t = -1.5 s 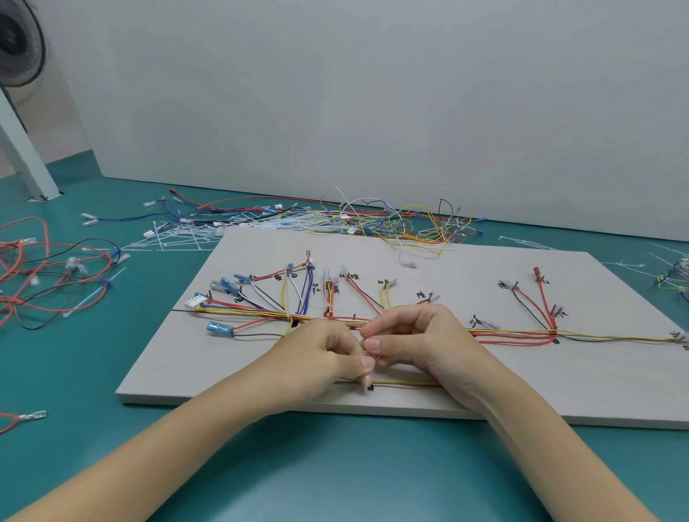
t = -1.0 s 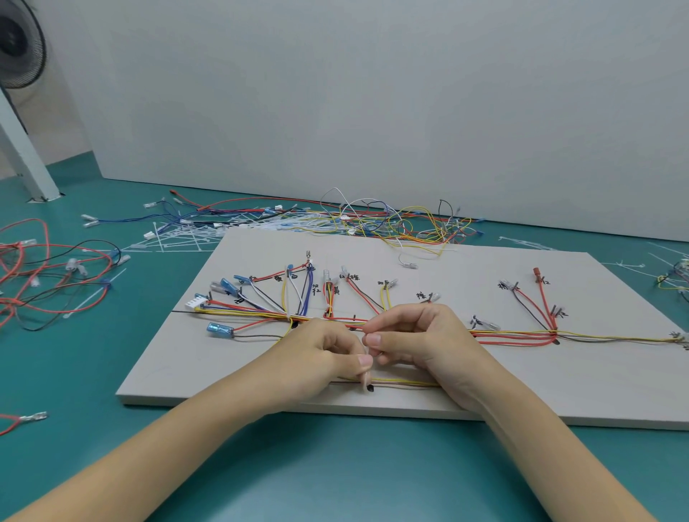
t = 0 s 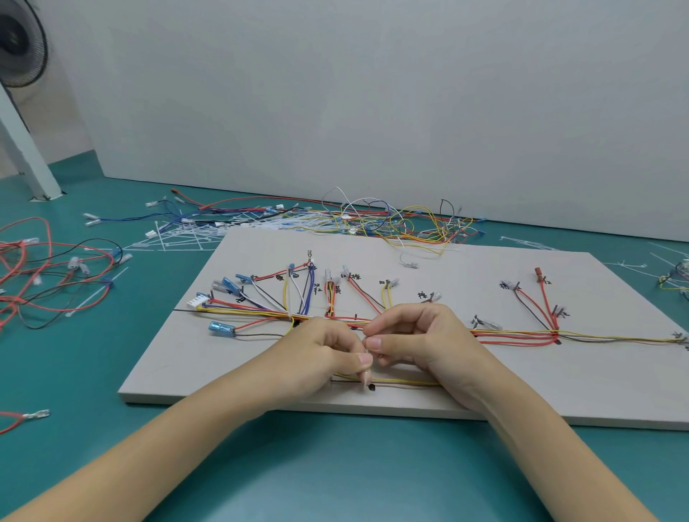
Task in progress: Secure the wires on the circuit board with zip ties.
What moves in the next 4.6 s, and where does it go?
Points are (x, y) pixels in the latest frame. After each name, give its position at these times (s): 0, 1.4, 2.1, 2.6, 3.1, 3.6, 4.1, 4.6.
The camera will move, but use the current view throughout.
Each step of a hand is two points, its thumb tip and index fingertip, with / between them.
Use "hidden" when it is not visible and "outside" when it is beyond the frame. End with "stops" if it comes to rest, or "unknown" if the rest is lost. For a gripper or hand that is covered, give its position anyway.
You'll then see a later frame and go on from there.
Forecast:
white zip tie: (366, 366) (362, 372) (375, 371) (374, 370) (370, 373) (373, 374) (369, 362) (377, 352)
left hand: (379, 354)/(376, 378) (379, 357)/(372, 382) (387, 360)/(376, 362) (390, 366)/(379, 363) (379, 372)/(373, 373) (381, 367)/(372, 369) (386, 373)/(379, 374) (388, 380)/(373, 377)
right hand: (368, 349)/(365, 337) (366, 349)/(360, 331) (369, 345)/(368, 304) (376, 342)/(379, 302) (362, 352)/(364, 336) (365, 343)/(367, 350) (360, 349)/(361, 344) (373, 328)/(373, 331)

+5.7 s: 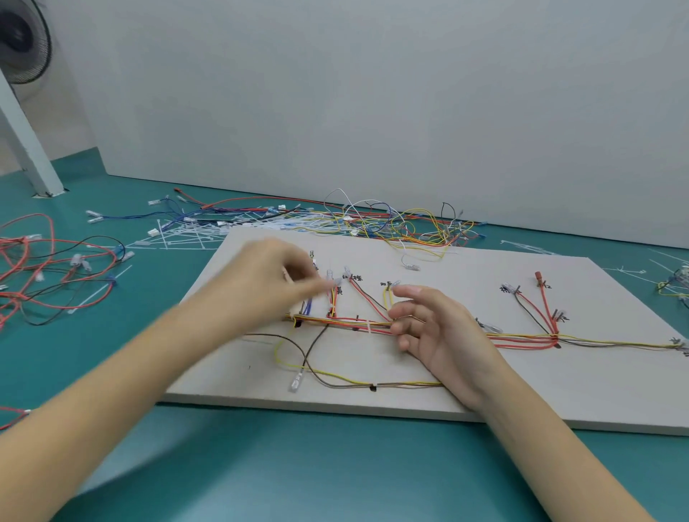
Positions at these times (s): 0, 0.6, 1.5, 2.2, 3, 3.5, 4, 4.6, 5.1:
white zip tie: hidden hidden hidden (328, 269) (368, 181) (387, 261) (390, 270) (386, 243) (352, 284)
left hand: (336, 282)/(322, 294) (193, 241)/(206, 243) (268, 178)/(280, 174) (369, 244)/(372, 240) (380, 208)/(389, 183) (389, 251)/(401, 217) (392, 273)/(392, 250) (353, 320)/(351, 317) (353, 316)/(343, 314)
right hand: (405, 291)/(387, 293) (397, 299)/(389, 309) (399, 298)/(392, 306) (422, 291)/(415, 296) (419, 284)/(407, 286) (405, 227)/(397, 229) (408, 238)/(404, 237) (392, 247)/(389, 243) (361, 273)/(357, 268)

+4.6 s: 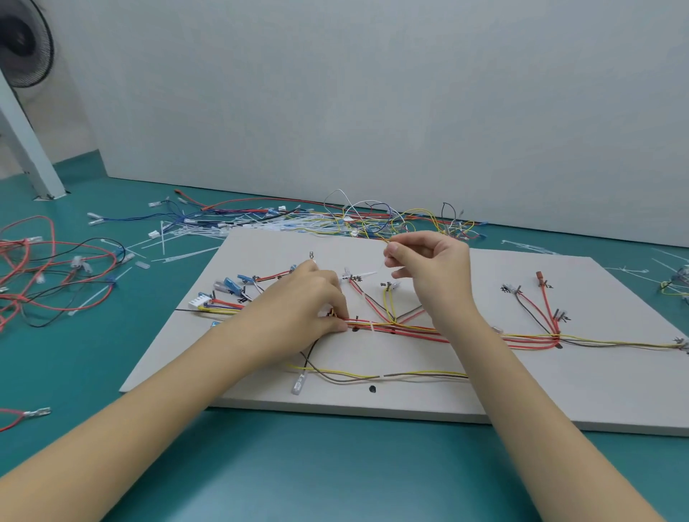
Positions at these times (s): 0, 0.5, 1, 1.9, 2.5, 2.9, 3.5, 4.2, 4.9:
white zip tie: (385, 243) (352, 284) (352, 299) (353, 301) (352, 293) (351, 290) (354, 295) (355, 302) (356, 302)
left hand: (353, 320)/(352, 317) (353, 316)/(343, 314) (349, 327)/(359, 331) (373, 352)/(349, 338) (370, 336)/(353, 333) (365, 324)/(353, 327) (357, 300)/(358, 319) (356, 302)/(365, 326) (355, 305)/(365, 330)
right hand: (392, 247)/(389, 243) (361, 272)/(357, 268) (354, 288)/(351, 284) (353, 288)/(351, 285) (352, 288)/(350, 285) (355, 289)/(352, 285) (354, 288)/(354, 289) (354, 295)/(352, 293) (355, 297)/(356, 297)

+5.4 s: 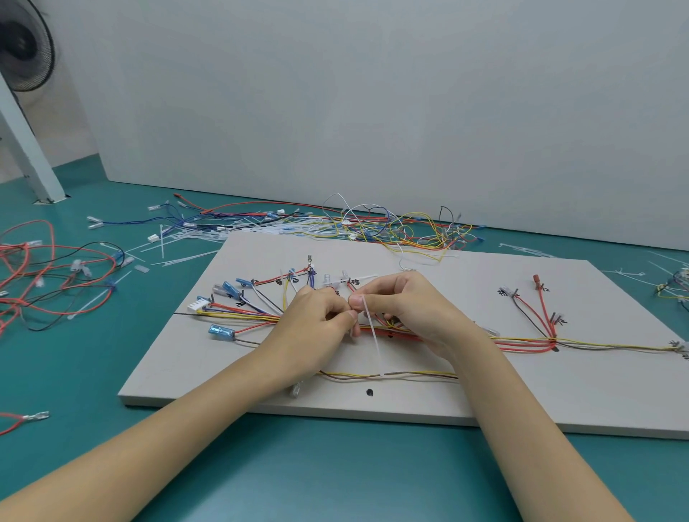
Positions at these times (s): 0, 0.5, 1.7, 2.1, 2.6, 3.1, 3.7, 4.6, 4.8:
left hand: (352, 309)/(362, 336) (355, 307)/(361, 336) (355, 306)/(360, 333) (353, 310)/(359, 335) (354, 311)/(361, 337) (357, 311)/(362, 336) (357, 308)/(361, 306) (357, 320)/(355, 326) (358, 320)/(354, 324)
right hand: (350, 300)/(349, 304) (351, 299)/(354, 308) (355, 314)/(351, 309) (357, 306)/(353, 304) (357, 307)/(353, 307) (356, 305)/(354, 310) (355, 296)/(353, 302) (355, 280)/(355, 285) (358, 268)/(357, 281)

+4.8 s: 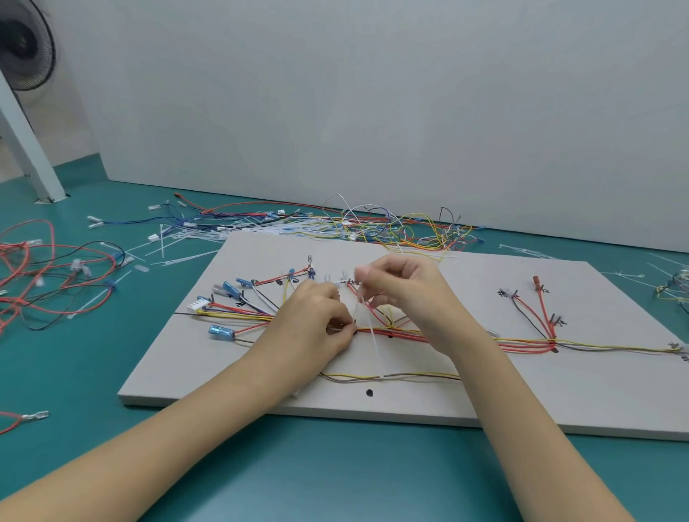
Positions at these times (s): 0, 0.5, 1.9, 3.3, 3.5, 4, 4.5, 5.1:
white zip tie: hidden (354, 275) (394, 268) (399, 274) (400, 275) (401, 278) (394, 295) (385, 287)
left hand: (358, 321)/(354, 325) (348, 298)/(346, 302) (351, 286)/(356, 295) (385, 317)/(389, 312) (382, 320)/(390, 313) (386, 324)/(392, 317) (392, 324)/(394, 316) (398, 325)/(391, 317)
right hand: (358, 269)/(357, 281) (361, 274)/(351, 268) (395, 276)/(388, 272) (405, 279)/(396, 274) (400, 284)/(392, 277) (398, 287)/(394, 277) (395, 310)/(387, 301) (393, 307)/(382, 297)

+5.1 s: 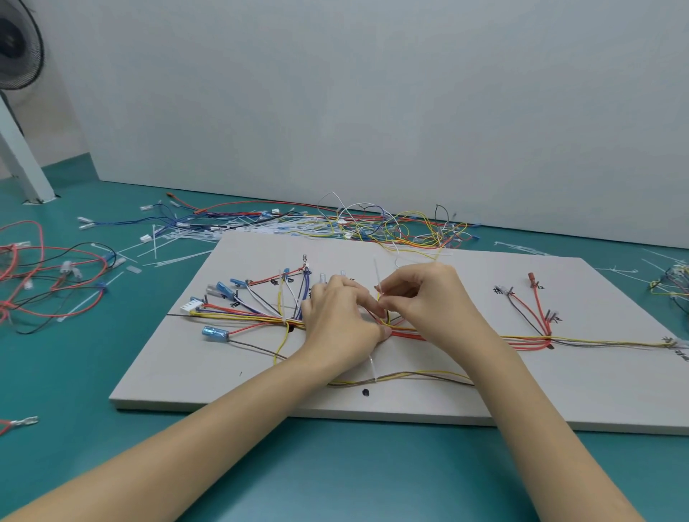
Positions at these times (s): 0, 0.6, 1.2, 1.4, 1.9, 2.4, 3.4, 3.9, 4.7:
white zip tie: (380, 285) (376, 285) (382, 286) (376, 287) (375, 296) (374, 308) (370, 289) stops
left hand: (393, 323)/(387, 316) (395, 322)/(387, 310) (393, 320)/(389, 307) (388, 320)/(391, 306) (380, 323)/(388, 308) (384, 320)/(390, 307) (376, 334)/(389, 312) (366, 329)/(389, 317) (362, 322)/(385, 315)
right hand: (389, 305)/(378, 296) (380, 303)/(378, 305) (384, 304)/(380, 307) (384, 303)/(384, 311) (383, 315)/(384, 320) (377, 308)/(381, 321) (377, 304)/(375, 306) stops

